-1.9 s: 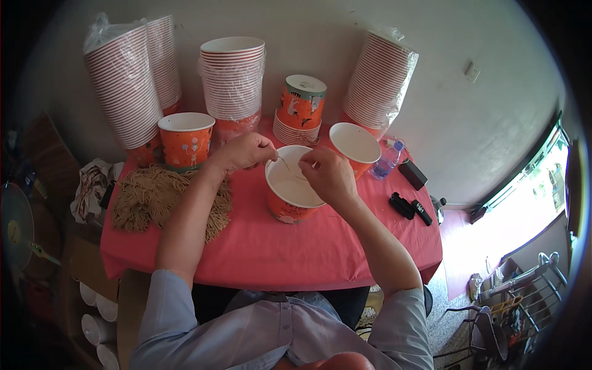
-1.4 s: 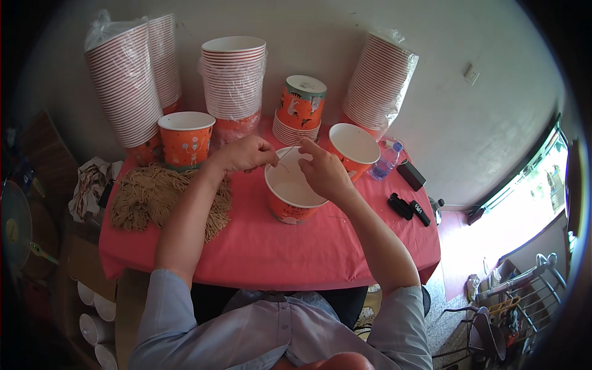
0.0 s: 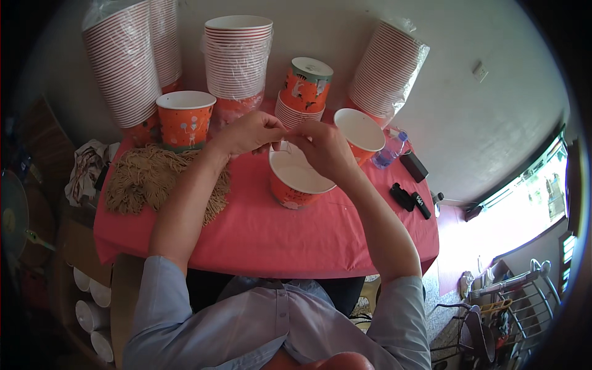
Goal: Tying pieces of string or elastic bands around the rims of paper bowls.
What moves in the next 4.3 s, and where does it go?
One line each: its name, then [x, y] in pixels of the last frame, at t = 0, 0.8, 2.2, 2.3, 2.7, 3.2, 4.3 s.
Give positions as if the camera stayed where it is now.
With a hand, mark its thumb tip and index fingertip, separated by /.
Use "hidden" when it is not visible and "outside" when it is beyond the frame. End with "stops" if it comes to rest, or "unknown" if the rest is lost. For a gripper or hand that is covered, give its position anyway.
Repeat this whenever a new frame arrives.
piece of tan string: [286, 136] [288, 142] [287, 145] [287, 145] [287, 148] [282, 155] [290, 149]
left hand: [287, 136]/[281, 143] [287, 134]/[285, 139] [281, 146]/[280, 155] [282, 145]/[281, 153] [283, 142]/[283, 151] [286, 144]/[284, 150] [294, 138]/[297, 137]
right hand: [297, 146]/[291, 143] [292, 129]/[289, 130] [292, 144]/[293, 140] [294, 144]/[295, 140] [296, 150]/[295, 146] [294, 157]/[292, 154] [292, 165]/[291, 162]

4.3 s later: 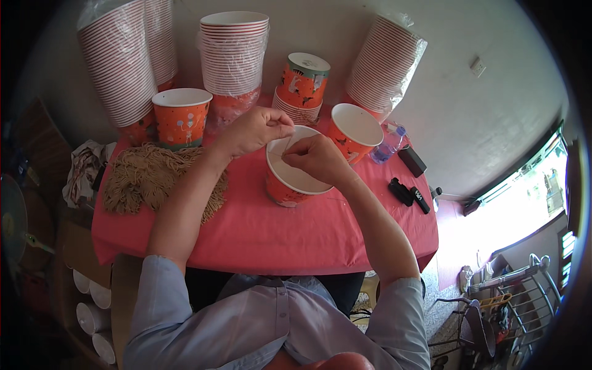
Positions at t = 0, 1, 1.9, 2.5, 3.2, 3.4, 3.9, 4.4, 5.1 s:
piece of tan string: [288, 143] [283, 154] [279, 151] [286, 148] [298, 140] [303, 138] [301, 138] [301, 135] [277, 148]
left hand: [291, 132]/[294, 131] [276, 147]/[280, 144] [281, 148]/[280, 145] [287, 138]/[279, 137] [296, 145]/[295, 140] [300, 142]/[298, 143] [275, 151]/[274, 155] [255, 148]/[260, 151] [266, 155]/[272, 158]
right hand: [290, 160]/[288, 157] [289, 160]/[287, 157] [291, 159]/[289, 155] [299, 154]/[297, 154] [307, 134]/[306, 135] [308, 134]/[307, 135] [327, 136]/[325, 137] [345, 131]/[341, 131] [298, 124]/[286, 120]

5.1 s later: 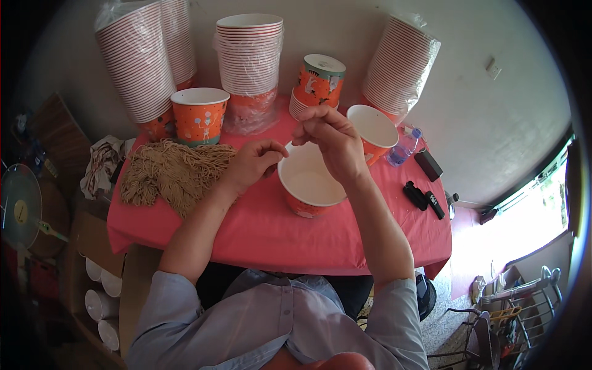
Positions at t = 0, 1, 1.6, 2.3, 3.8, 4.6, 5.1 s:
orange paper bowl: [311, 182] [317, 152] [308, 144] [301, 111] [321, 78] stops
orange paper bowl: [200, 116] [200, 116] [200, 116] [200, 116] [200, 116] [200, 116] [282, 114]
piece of tan string: [290, 146] [295, 169] [295, 169] [295, 169] hidden hidden hidden
left hand: [281, 154]/[286, 156] [272, 154]/[276, 155] [276, 143]/[279, 129] [272, 137]/[282, 136] [288, 166]/[289, 165] [293, 172]/[291, 170] [290, 186]/[292, 190]
right hand: [311, 123]/[299, 119] [319, 206]/[317, 194] [308, 194]/[307, 181] [306, 166]/[312, 155] [346, 60]/[345, 77] [230, 107]/[231, 88] [291, 133]/[294, 131]

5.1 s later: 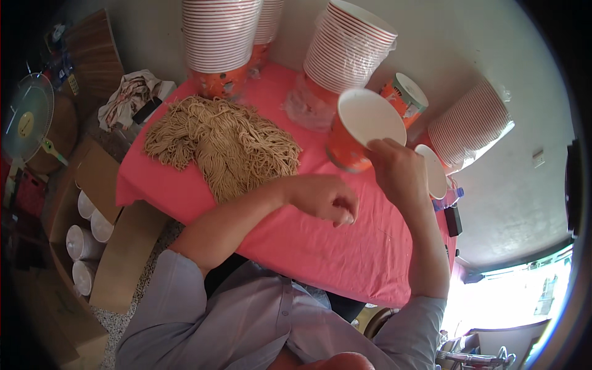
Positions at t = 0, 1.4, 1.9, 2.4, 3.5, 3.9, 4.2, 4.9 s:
orange paper bowl: [364, 129] [359, 153] [365, 156] [365, 150] [374, 157] [373, 168] [375, 167] [370, 178]
piece of tan string: hidden [349, 169] [323, 193] [329, 192] [328, 194] [357, 190] [351, 190] [373, 163]
left hand: [346, 205]/[344, 207] [279, 94]/[280, 98] [346, 174]/[351, 159] [361, 175]/[362, 161] [364, 179]/[367, 169] [367, 176]/[366, 176] [363, 177]/[361, 177] [380, 136]/[378, 134]
right hand: [368, 153]/[370, 151] [424, 193]/[422, 190] [374, 183]/[368, 183] [369, 174]/[363, 178] [368, 175]/[359, 175] [366, 180]/[359, 185] [367, 180]/[359, 184] [376, 180]/[381, 164]

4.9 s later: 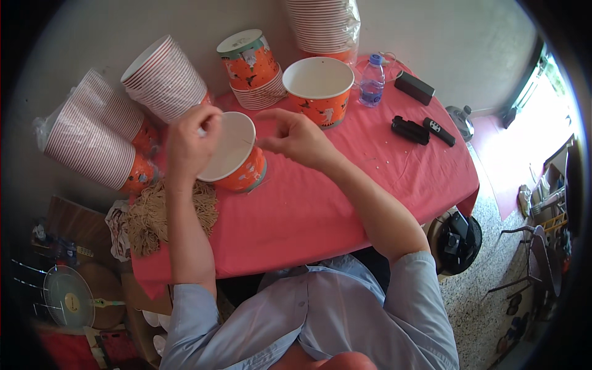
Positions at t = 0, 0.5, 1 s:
piece of tan string: [239, 137] [266, 123] [254, 117]
left hand: [218, 116]/[218, 115] [260, 134]/[268, 130] [248, 120]/[251, 123]
right hand: [261, 143]/[260, 124] [267, 119]/[258, 127] [295, 126]/[291, 120]

